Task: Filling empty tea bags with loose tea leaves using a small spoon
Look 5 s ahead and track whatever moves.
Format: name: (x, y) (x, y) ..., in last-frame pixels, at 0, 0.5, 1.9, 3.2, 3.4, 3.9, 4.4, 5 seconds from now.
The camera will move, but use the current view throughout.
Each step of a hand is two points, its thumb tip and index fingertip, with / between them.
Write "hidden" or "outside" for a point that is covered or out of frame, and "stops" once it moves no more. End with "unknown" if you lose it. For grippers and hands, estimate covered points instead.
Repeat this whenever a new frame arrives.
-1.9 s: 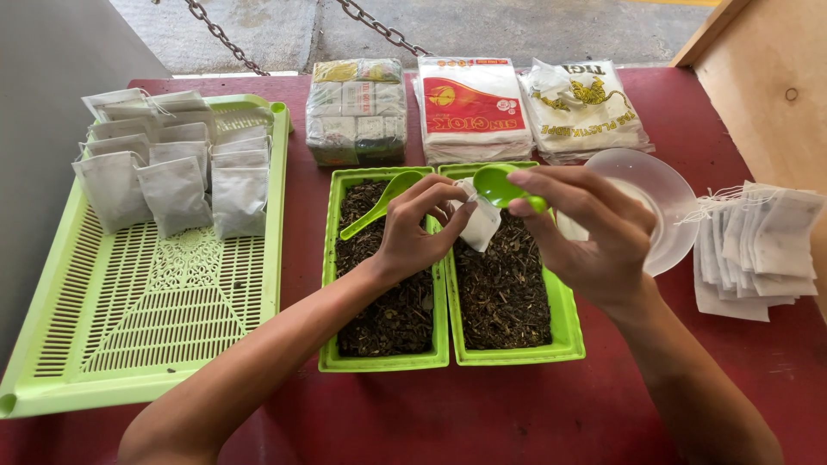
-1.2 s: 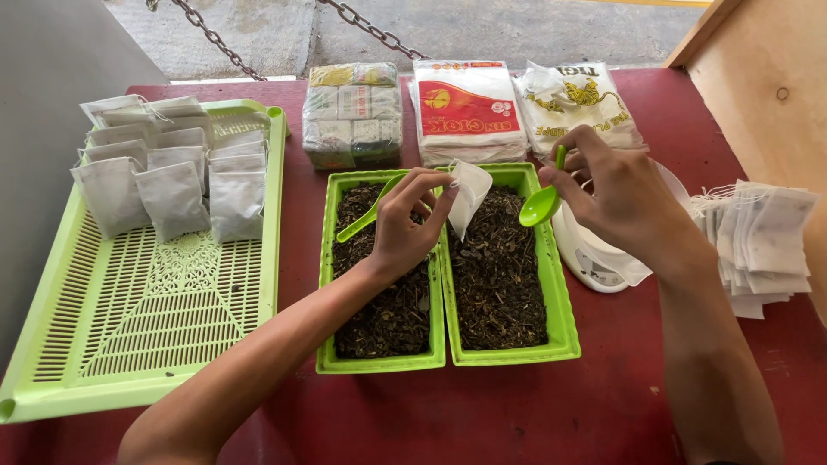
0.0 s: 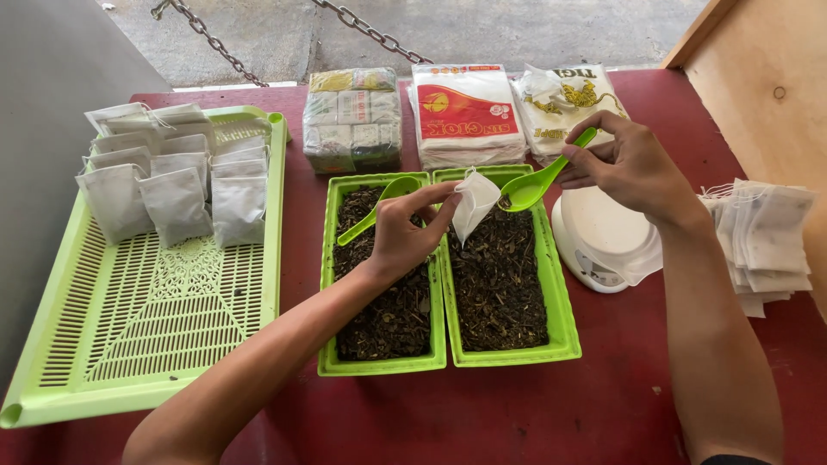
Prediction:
white tea bag: (474, 204) (467, 207) (465, 212) (463, 214) (464, 215) (463, 214) (469, 211) (475, 225)
green plastic spoon: (540, 178) (554, 149) (561, 231) (517, 219) (512, 216) (498, 231) (538, 182) (526, 173)
left hand: (458, 200)/(460, 186) (456, 197)/(450, 196) (453, 195)/(450, 198) (449, 197)/(449, 194) (448, 198)/(450, 195) (447, 198)/(448, 197) (456, 199)/(451, 202) (470, 212)/(464, 211)
right hand: (564, 153)/(570, 146) (596, 120)/(607, 110) (566, 195)/(570, 191) (530, 195)/(532, 186) (525, 197)/(526, 187) (512, 204)/(507, 196) (565, 150)/(568, 146) (555, 147)/(558, 143)

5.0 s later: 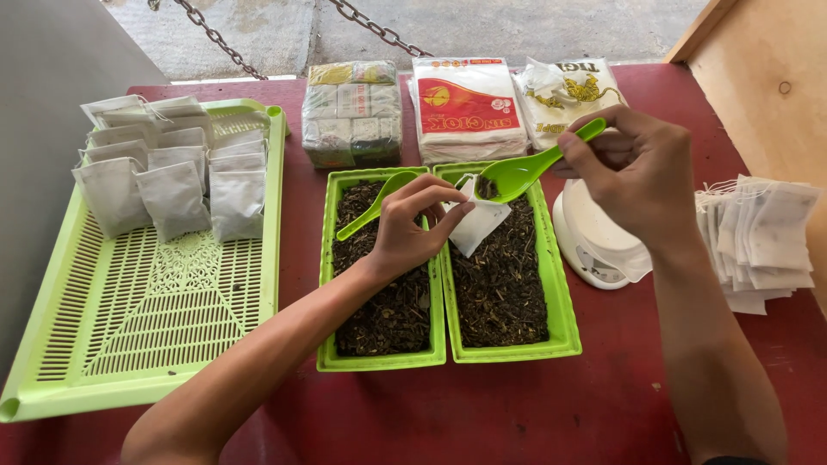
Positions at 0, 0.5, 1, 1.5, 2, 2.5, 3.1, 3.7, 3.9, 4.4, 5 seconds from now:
white tea bag: (477, 220) (476, 219) (456, 179) (452, 199) (478, 147) (491, 157) (505, 192) (500, 188) (495, 188) (492, 183) (479, 180)
green plastic spoon: (530, 167) (502, 178) (539, 209) (475, 280) stops
left hand: (472, 207)/(466, 206) (470, 202)/(466, 202) (438, 173)/(441, 161) (440, 177)/(449, 167) (455, 183)/(460, 169) (466, 192)/(464, 176) (469, 200)/(463, 177) (466, 199)/(467, 185) (466, 197)/(467, 180) (467, 196)/(466, 184) (459, 200)/(458, 192)
right hand: (560, 140)/(562, 136) (533, 172)/(541, 170) (556, 174)/(552, 133) (475, 220)/(467, 197) (486, 179)/(488, 172) (473, 190)/(478, 184) (487, 212)/(487, 196) (477, 201)/(476, 190) (475, 199)/(476, 190) (474, 191)/(502, 213) (475, 195)/(495, 209)

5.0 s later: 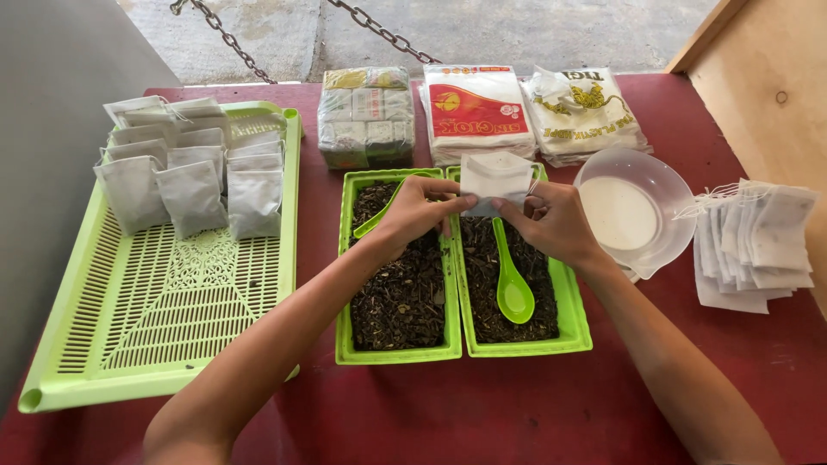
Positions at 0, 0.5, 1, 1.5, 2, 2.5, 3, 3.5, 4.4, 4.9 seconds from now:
white tea bag: (495, 181) (490, 171) (484, 167) (489, 156) (475, 145) (483, 153) (482, 154) (486, 158) (482, 158) (481, 163)
green tub of tea leaves: (518, 262) (518, 262) (518, 262) (518, 262) (518, 262) (493, 238) (494, 230) (498, 227) stops
green tub of tea leaves: (397, 266) (397, 266) (397, 266) (397, 266) (397, 266) (397, 266) (397, 266) (388, 243) (389, 232) (389, 232)
left hand: (475, 200)/(473, 193) (472, 189)/(470, 179) (468, 185)/(463, 177) (466, 176)/(461, 167) (451, 164)/(451, 156) (458, 168)/(456, 158) (454, 167)/(452, 161) (459, 171)/(459, 161) (459, 173)/(458, 165) (450, 165)/(458, 151)
right hand: (491, 196)/(510, 209) (485, 185)/(485, 174) (476, 174)/(480, 169) (469, 180)/(491, 181) (446, 245)/(424, 238) (431, 250)/(419, 239) (434, 247)/(429, 218) (453, 339)/(434, 292) (454, 238)/(482, 231) (468, 186)/(466, 153)

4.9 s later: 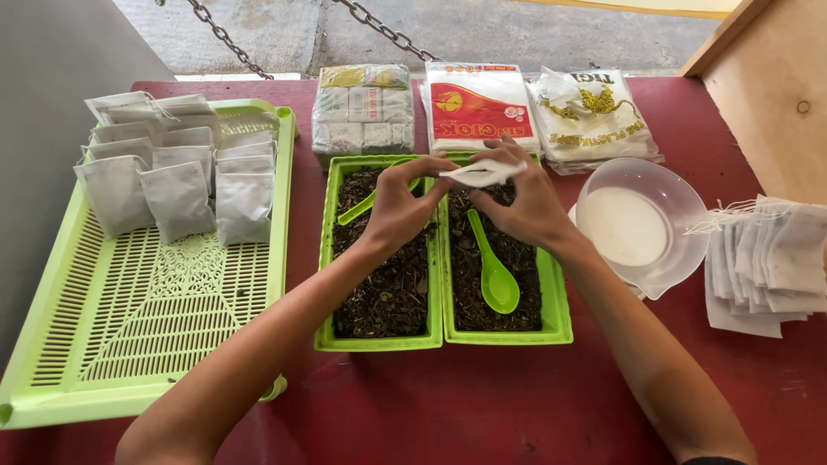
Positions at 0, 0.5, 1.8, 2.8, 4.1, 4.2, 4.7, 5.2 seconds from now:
white tea bag: (483, 173) (471, 172) (491, 163) (495, 163) (479, 182) (481, 183) (502, 181) (498, 158)
left hand: (450, 175)/(459, 160) (449, 167)/(455, 153) (477, 188)/(471, 169) (467, 186)/(470, 182) (469, 197)/(467, 173) (467, 197)/(463, 166) (476, 196)/(468, 177) (468, 185)/(470, 177)
right hand: (469, 197)/(468, 161) (462, 182)/(462, 171) (480, 181)/(484, 186) (485, 197)/(490, 201) (483, 197)/(480, 188) (486, 198)/(482, 185) (477, 202)/(485, 200) (482, 204)/(485, 177)

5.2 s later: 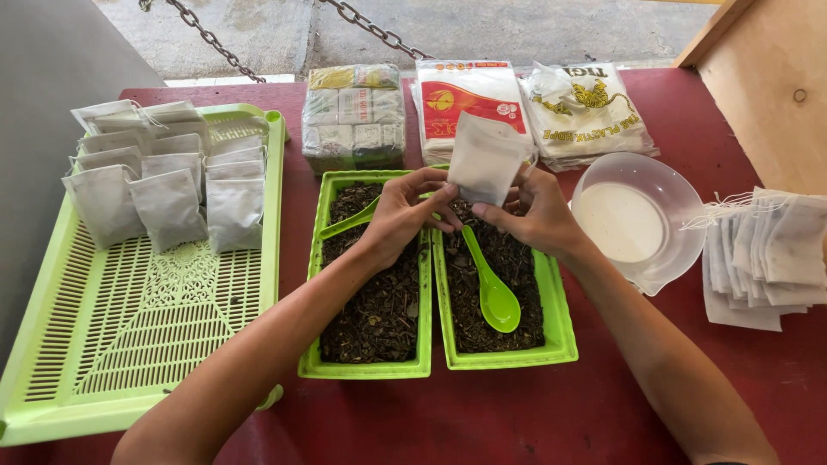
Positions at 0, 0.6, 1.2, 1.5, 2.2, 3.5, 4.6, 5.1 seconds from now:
white tea bag: (487, 159) (448, 185) (475, 194) (470, 189) (481, 161) (449, 175) (453, 180) (457, 186)
green plastic spoon: (494, 289) (494, 289) (494, 289) (494, 289) (494, 289) (496, 290) (534, 207) (522, 221)
left hand: (458, 187)/(460, 179) (458, 200)/(455, 181) (452, 190)/(452, 184) (464, 209)/(451, 179) (453, 185)/(443, 175) (435, 172)/(439, 158) (439, 177)/(439, 159) (442, 179)/(441, 161)
right hand: (472, 206)/(475, 179) (476, 201)/(471, 184) (489, 200)/(486, 160) (482, 190)/(490, 185) (502, 173)/(534, 130) (474, 265)/(489, 261) (540, 174)/(540, 170) (518, 216)/(520, 201)

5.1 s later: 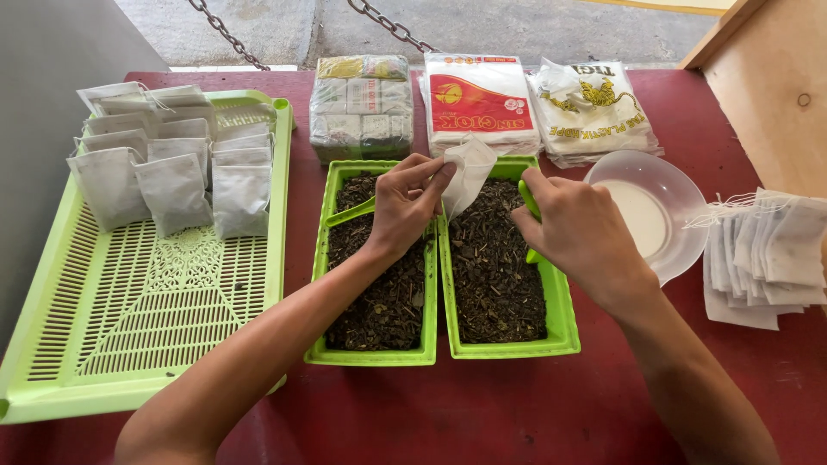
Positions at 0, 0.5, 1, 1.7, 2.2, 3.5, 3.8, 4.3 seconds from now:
white tea bag: (468, 176) (468, 178) (470, 180) (473, 182) (480, 189) (479, 201) (478, 202) (471, 185)
green plastic spoon: (531, 213) (538, 214) (537, 198) (544, 181) (561, 162) (523, 169) (515, 172) (544, 187)
left hand: (453, 169)/(453, 151) (454, 170)/(454, 153) (456, 172)/(456, 155) (459, 178)/(461, 159) (469, 189)/(472, 177) (482, 194)/(473, 190) (479, 190)/(470, 191) (458, 174)/(453, 174)
right hand: (528, 208)/(530, 193) (544, 188)/(548, 178) (544, 173)/(545, 170) (559, 158)/(556, 151) (581, 133)/(584, 129) (543, 161)/(547, 160) (531, 174)/(532, 173) (554, 158)/(552, 146)

